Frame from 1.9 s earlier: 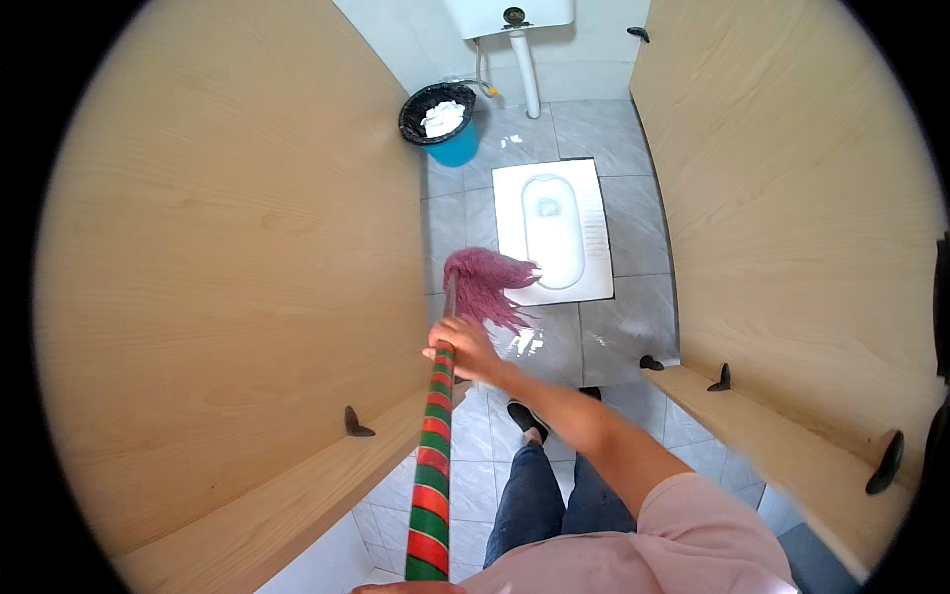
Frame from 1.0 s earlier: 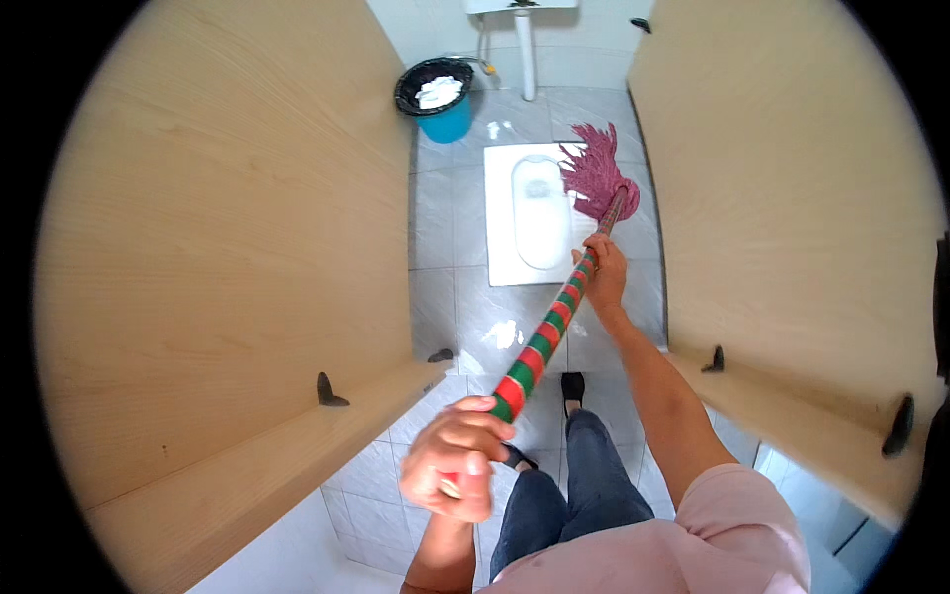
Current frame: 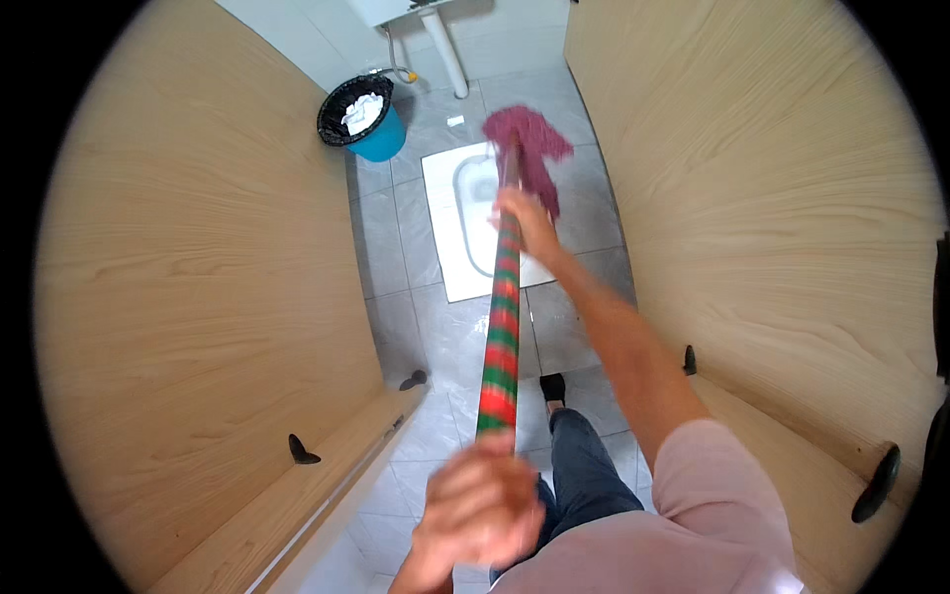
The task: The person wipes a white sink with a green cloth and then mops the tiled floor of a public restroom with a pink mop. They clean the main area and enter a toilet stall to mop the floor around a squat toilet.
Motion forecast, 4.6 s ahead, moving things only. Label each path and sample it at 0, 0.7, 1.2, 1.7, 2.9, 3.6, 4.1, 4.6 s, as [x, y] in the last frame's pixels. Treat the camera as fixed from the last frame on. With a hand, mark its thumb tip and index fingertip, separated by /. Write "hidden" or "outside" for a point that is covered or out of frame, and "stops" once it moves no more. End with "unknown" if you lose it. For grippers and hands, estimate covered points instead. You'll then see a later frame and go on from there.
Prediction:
pink mop with red and green striped handle: [508, 267] [493, 428] [429, 569] [342, 540] [455, 587] [617, 495] [762, 473] [624, 580]
left hand: [528, 492]/[515, 511] outside outside unknown
right hand: [496, 218]/[503, 211] [528, 357]/[526, 343] [479, 480]/[478, 469] [357, 466]/[359, 462] [451, 526]/[447, 512] [571, 534]/[566, 530] [741, 450]/[745, 446] [606, 558]/[606, 558]

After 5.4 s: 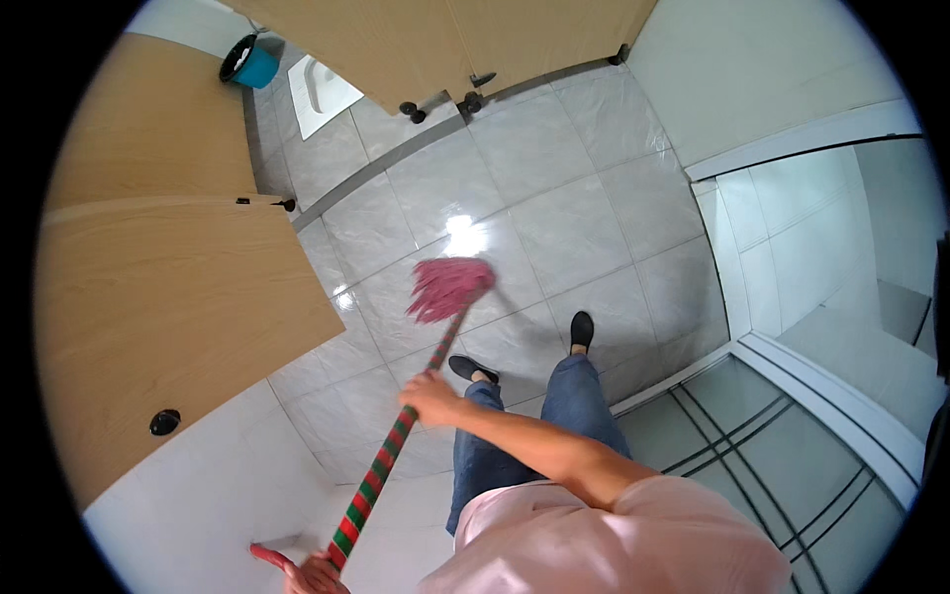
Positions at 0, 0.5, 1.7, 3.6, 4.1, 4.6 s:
pink mop with red and green striped handle: [427, 379] [683, 315] [373, 450] [895, 251] [893, 183] [855, 79]
left hand: [283, 566]/[308, 585] [633, 400]/[616, 428] outside [929, 207]/[926, 218] unknown
right hand: [417, 414]/[408, 407] [661, 335]/[664, 325] [376, 486]/[370, 482] [860, 236]/[863, 233] [862, 187]/[865, 185] [823, 63]/[820, 56]

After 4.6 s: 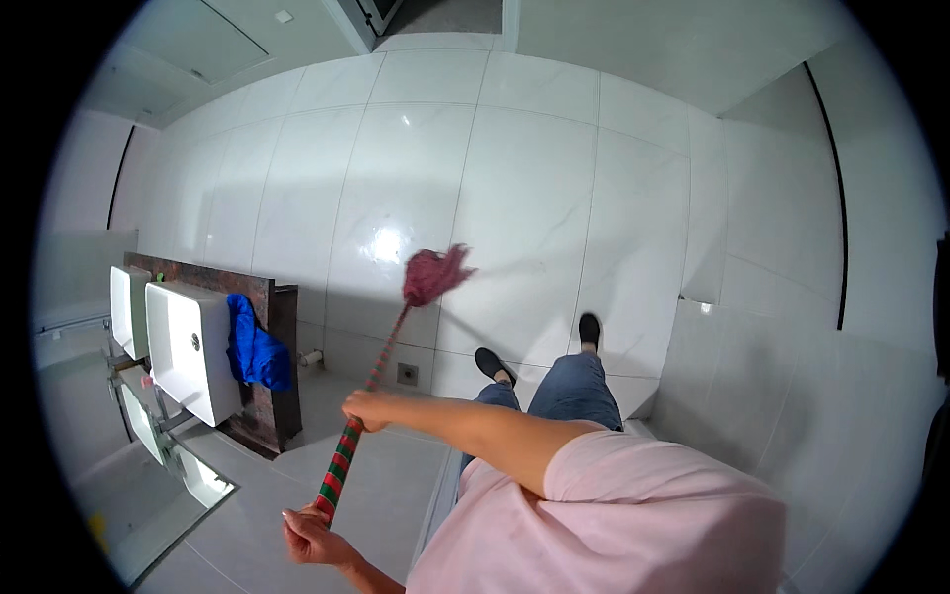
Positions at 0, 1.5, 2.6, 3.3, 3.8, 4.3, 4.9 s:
pink mop with red and green striped handle: [378, 371] [570, 235] [235, 206] [148, 208] [125, 215] [108, 240] [105, 254]
left hand: [279, 518]/[309, 531] [512, 375]/[546, 402] [271, 234]/[281, 236] [161, 205]/[165, 201] [135, 217]/[137, 213] [114, 239]/[114, 234] [108, 239]/[111, 241]
right hand: [361, 426]/[352, 420] [538, 309]/[532, 296] [479, 89]/[485, 92] [325, 53]/[334, 49] [211, 67]/[215, 64] [172, 107]/[174, 107] [121, 178]/[122, 178]

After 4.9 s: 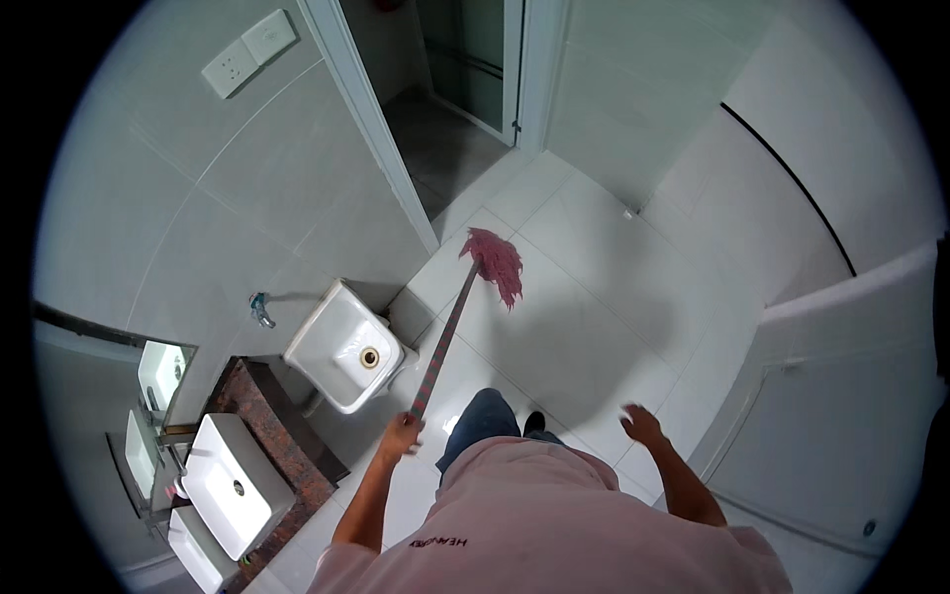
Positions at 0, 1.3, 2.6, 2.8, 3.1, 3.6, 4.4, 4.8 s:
pink mop with red and green striped handle: [453, 319] [531, 205] [612, 219] [592, 157] [526, 108] [423, 97] [295, 84] [267, 73]
left hand: [421, 420]/[415, 422] [590, 242]/[591, 246] [689, 249]/[685, 257] [631, 181]/[634, 184] [566, 117]/[568, 119] [463, 92]/[469, 96] [299, 79]/[297, 91] [255, 68]/[261, 76]
right hand: [617, 421]/[620, 411] [554, 252]/[540, 250] [637, 267]/[629, 269] [597, 197]/[591, 192] [537, 146]/[522, 134] [443, 106]/[442, 119] [298, 106]/[302, 106] [269, 94]/[272, 93]

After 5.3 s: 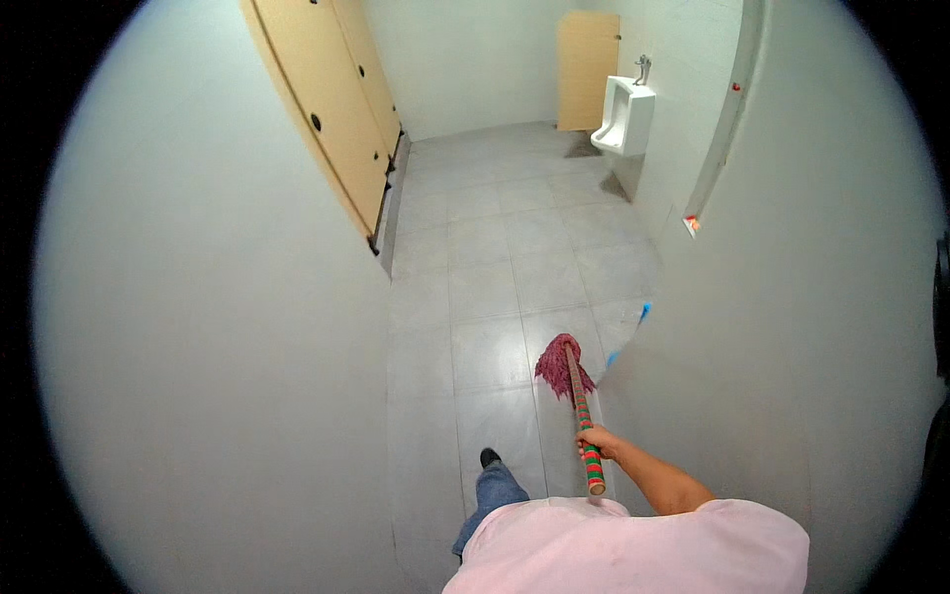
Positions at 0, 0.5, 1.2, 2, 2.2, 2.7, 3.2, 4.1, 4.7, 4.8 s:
pink mop with red and green striped handle: [579, 401] [548, 281] [569, 142] [559, 120] [551, 113] [551, 113] [546, 124] [581, 142] [569, 135] [555, 124]
left hand: outside [514, 287]/[519, 304] [554, 153]/[557, 159] [530, 122]/[527, 125] [521, 113]/[519, 116] [514, 105]/[513, 111] [503, 114]/[499, 121] [548, 98]/[545, 101] [532, 103]/[529, 107] [513, 91]/[512, 97]
right hand: [572, 449]/[575, 446] [529, 304]/[533, 306] [601, 150]/[599, 155] [667, 108]/[672, 106] [660, 96]/[667, 96] [656, 90]/[659, 92] [599, 119]/[600, 118] [561, 149]/[566, 149] [557, 150]/[563, 147] [540, 134]/[544, 131]

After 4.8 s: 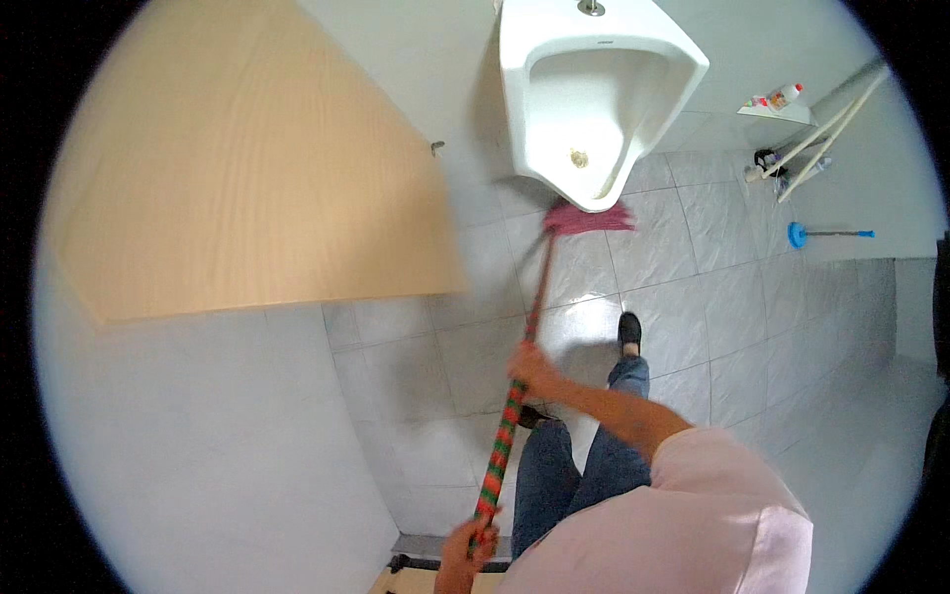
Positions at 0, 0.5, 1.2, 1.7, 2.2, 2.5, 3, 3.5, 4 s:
pink mop with red and green striped handle: [528, 345] [427, 417] [721, 390] [461, 468] [324, 452] [303, 409] [309, 421] [314, 420] [299, 444]
left hand: [483, 518]/[501, 512] [447, 588]/outside [667, 469]/[659, 474] [370, 587]/[375, 593] [364, 581]/[369, 579] [354, 542]/[355, 544] [353, 533]/[367, 529] [362, 521]/[373, 519] [337, 490]/[346, 487]
right hand: [522, 381]/[514, 371] [421, 458]/[411, 448] [699, 403]/[701, 391] [452, 507]/[450, 499] [351, 461]/[338, 453] [176, 208]/[178, 196] [192, 148]/[193, 141] [193, 147]/[195, 137] [272, 340]/[256, 339]

